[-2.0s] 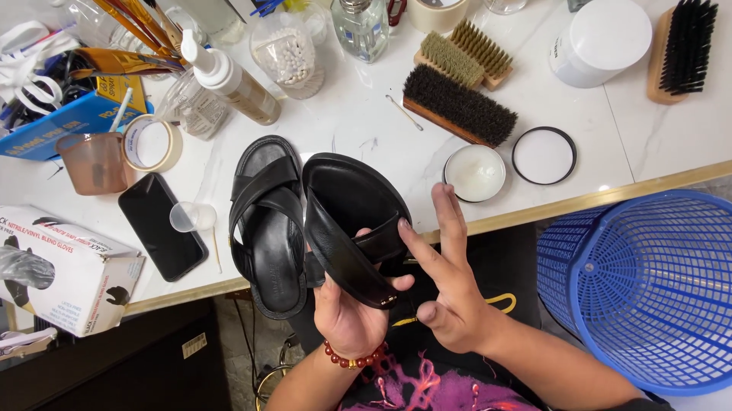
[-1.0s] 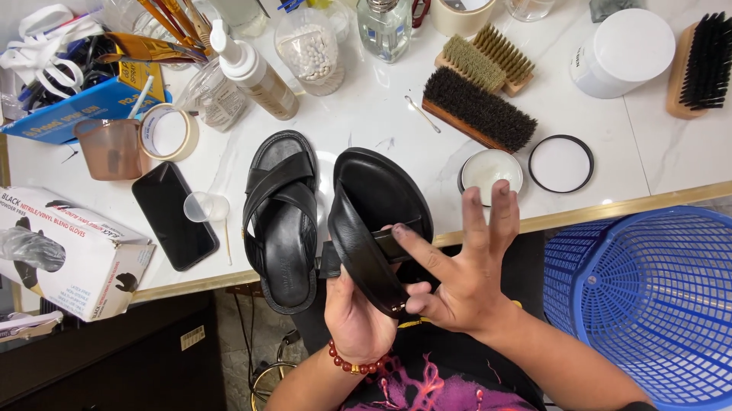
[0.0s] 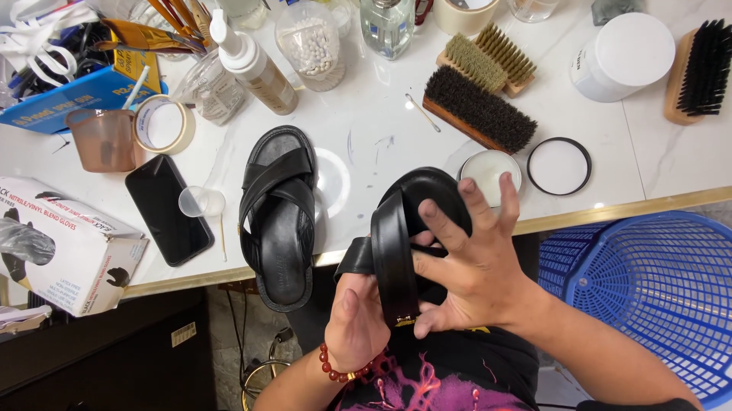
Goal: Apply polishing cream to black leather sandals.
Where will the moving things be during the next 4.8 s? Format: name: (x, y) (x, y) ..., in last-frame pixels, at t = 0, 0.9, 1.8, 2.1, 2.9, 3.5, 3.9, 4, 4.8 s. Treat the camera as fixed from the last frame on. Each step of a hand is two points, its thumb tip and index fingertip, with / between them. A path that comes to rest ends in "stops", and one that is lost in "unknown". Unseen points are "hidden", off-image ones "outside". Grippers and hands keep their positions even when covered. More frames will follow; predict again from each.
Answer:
black leather cross-strap sandal: (412, 242) (398, 238) (382, 230) (398, 238) (403, 232) (378, 220) (375, 242) (383, 234) (393, 216)
left hand: (342, 289)/(395, 225) (320, 284)/(372, 203) (310, 235)/(380, 201) (322, 245)/(403, 215) (344, 233)/(423, 215) (349, 224)/(381, 188) (363, 271)/(349, 247) (378, 266)/(363, 243) (368, 244)/(367, 229)
right hand: (410, 330)/(404, 257) (429, 299)/(417, 228) (425, 311)/(407, 247) (416, 312)/(395, 237) (405, 317)/(389, 248) (476, 292)/(456, 209) (480, 207)/(436, 141) (470, 184)/(425, 124) (472, 209)/(488, 162)

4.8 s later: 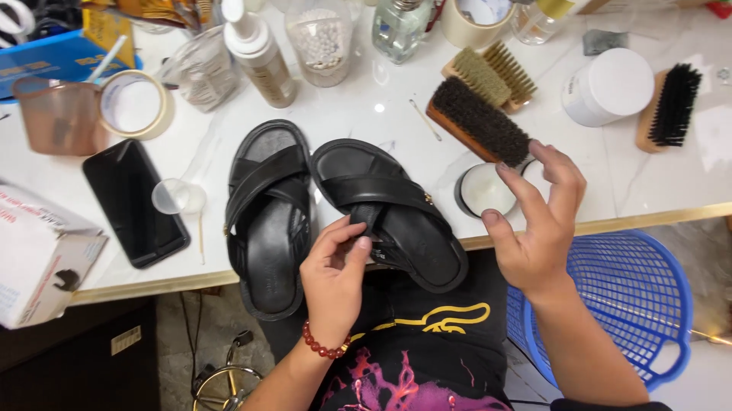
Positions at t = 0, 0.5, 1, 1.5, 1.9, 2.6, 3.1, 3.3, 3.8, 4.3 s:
left hand: (364, 241)/(363, 227) (374, 231)/(381, 212) (392, 237)/(382, 190) (406, 260)/(387, 208) (400, 265)/(380, 218) (407, 269)/(386, 210) (410, 267)/(394, 208) (406, 265)/(385, 203) (407, 268)/(391, 213) (404, 268)/(389, 215)
right hand: (479, 213)/(494, 169) (479, 223)/(492, 184) (448, 288)/(446, 225) (404, 281)/(403, 220) (391, 271)/(397, 219) (389, 268)/(392, 218) (401, 259)/(404, 210) (397, 277)/(395, 225) (399, 262)/(407, 218) (405, 282)/(401, 224)

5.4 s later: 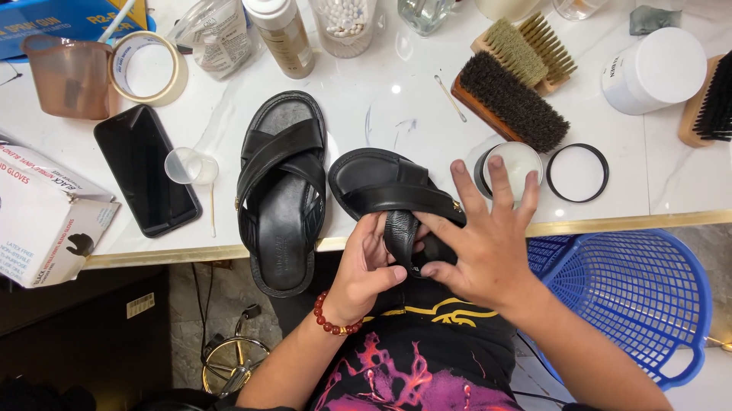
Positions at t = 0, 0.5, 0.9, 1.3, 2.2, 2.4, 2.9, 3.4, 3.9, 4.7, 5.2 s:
black leather cross-strap sandal: (406, 211) (405, 211) (401, 209) (405, 213) (408, 207) (413, 204) (418, 205) (413, 207) (415, 200) (418, 216) (424, 222)
left hand: (402, 271)/(404, 202) (417, 263)/(406, 206) (419, 265)/(394, 184) (423, 270)/(402, 190) (420, 261)/(411, 195) (396, 262)/(414, 203) (381, 247)/(418, 197) (379, 249)/(422, 196) (384, 245)/(425, 186) (427, 244)/(446, 215) (429, 238)/(447, 221)
right hand: (415, 272)/(417, 211) (400, 237)/(415, 181) (390, 252)/(400, 203) (393, 237)/(411, 182) (421, 278)/(411, 221) (419, 302)/(404, 237) (433, 277)/(422, 214) (430, 292)/(415, 231) (419, 306)/(415, 232) (446, 309)/(440, 264) (535, 254)/(543, 202)

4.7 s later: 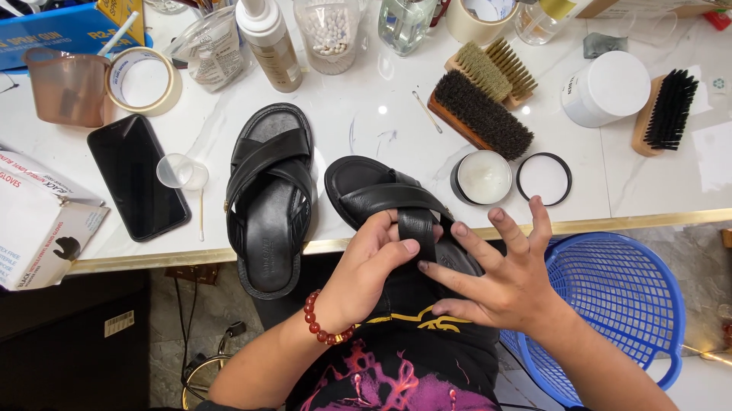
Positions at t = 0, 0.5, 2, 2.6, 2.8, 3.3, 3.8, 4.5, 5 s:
left hand: (411, 244)/(428, 219) (412, 237)/(429, 224) (422, 218)/(407, 240) (413, 203)/(406, 237) (409, 202)/(413, 236) (403, 206)/(412, 207) (401, 217)/(405, 196) (406, 249)/(398, 181) (408, 262)/(404, 195)
right hand: (431, 309)/(424, 265) (510, 254)/(517, 207) (435, 312)/(426, 244) (433, 308)/(424, 236) (433, 304)/(422, 236) (431, 322)/(417, 257) (440, 331)/(429, 266) (441, 294)/(428, 232) (441, 326)/(428, 263)

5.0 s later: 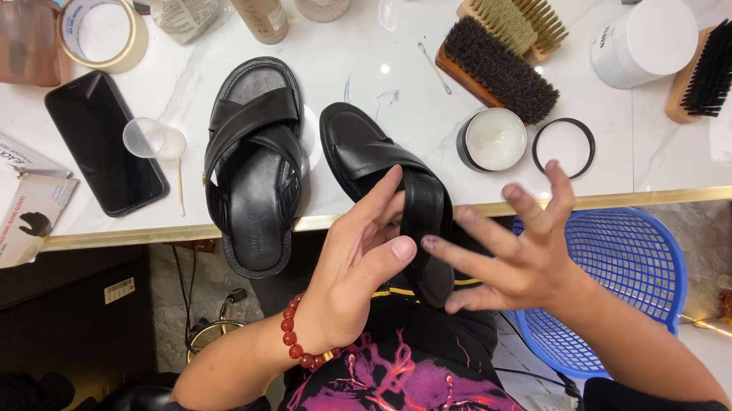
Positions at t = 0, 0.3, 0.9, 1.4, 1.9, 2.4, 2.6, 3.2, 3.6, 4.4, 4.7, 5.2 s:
black leather cross-strap sandal: (400, 194) (399, 198) (401, 187) (386, 175) (472, 260) (512, 259) (512, 268) (481, 297) (466, 292) (471, 266) (469, 269) (450, 276)
left hand: (404, 244)/(402, 167) (401, 248)/(401, 169) (389, 240)/(400, 152) (356, 233)/(369, 153) (365, 395)/(377, 275) outside/(435, 318) outside/(415, 381) outside/(488, 358) (546, 403)/(490, 349) (476, 353)/(486, 295) (455, 346)/(483, 273) (442, 332)/(465, 285)
right hand: (440, 309)/(428, 242) (439, 317)/(425, 251) (431, 313)/(421, 242) (512, 296)/(500, 227) (655, 320)/(672, 198) (671, 190)/(697, 104) (652, 193)/outside (541, 246)/(490, 66) (581, 233)/(463, 73) (564, 357)/(481, 248) (531, 400)/(461, 264) (491, 362)/(440, 227)

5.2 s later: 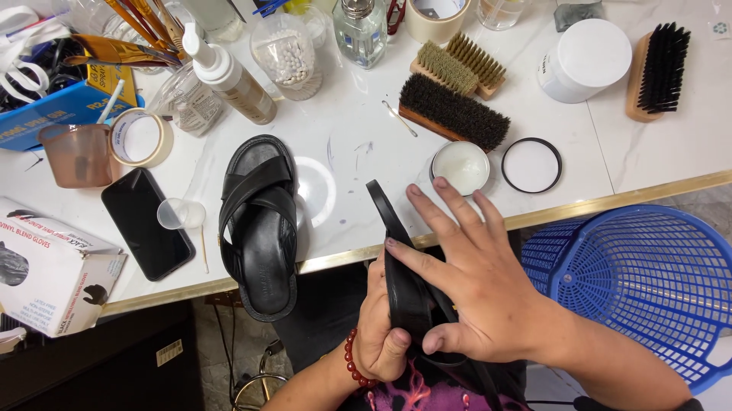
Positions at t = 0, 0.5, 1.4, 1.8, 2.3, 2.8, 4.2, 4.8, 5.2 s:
black leather cross-strap sandal: (409, 285) (402, 287) (388, 257) (409, 271) (396, 286) (391, 282) (392, 271) (383, 271) (380, 260)
left hand: (402, 335)/(427, 293) (398, 342)/(422, 296) (330, 264)/(397, 254) (334, 347)/(405, 251) (369, 391)/(399, 279) (436, 353)/(447, 335) (431, 351)/(435, 331) (399, 352)/(416, 324) (387, 342)/(412, 313)
right hand: (420, 349)/(390, 245) (436, 397)/(383, 284) (470, 320)/(465, 249) (424, 368)/(419, 287) (424, 386)/(421, 296) outside/(413, 322) outside/(388, 297) (410, 410)/(381, 310) (404, 401)/(376, 300)

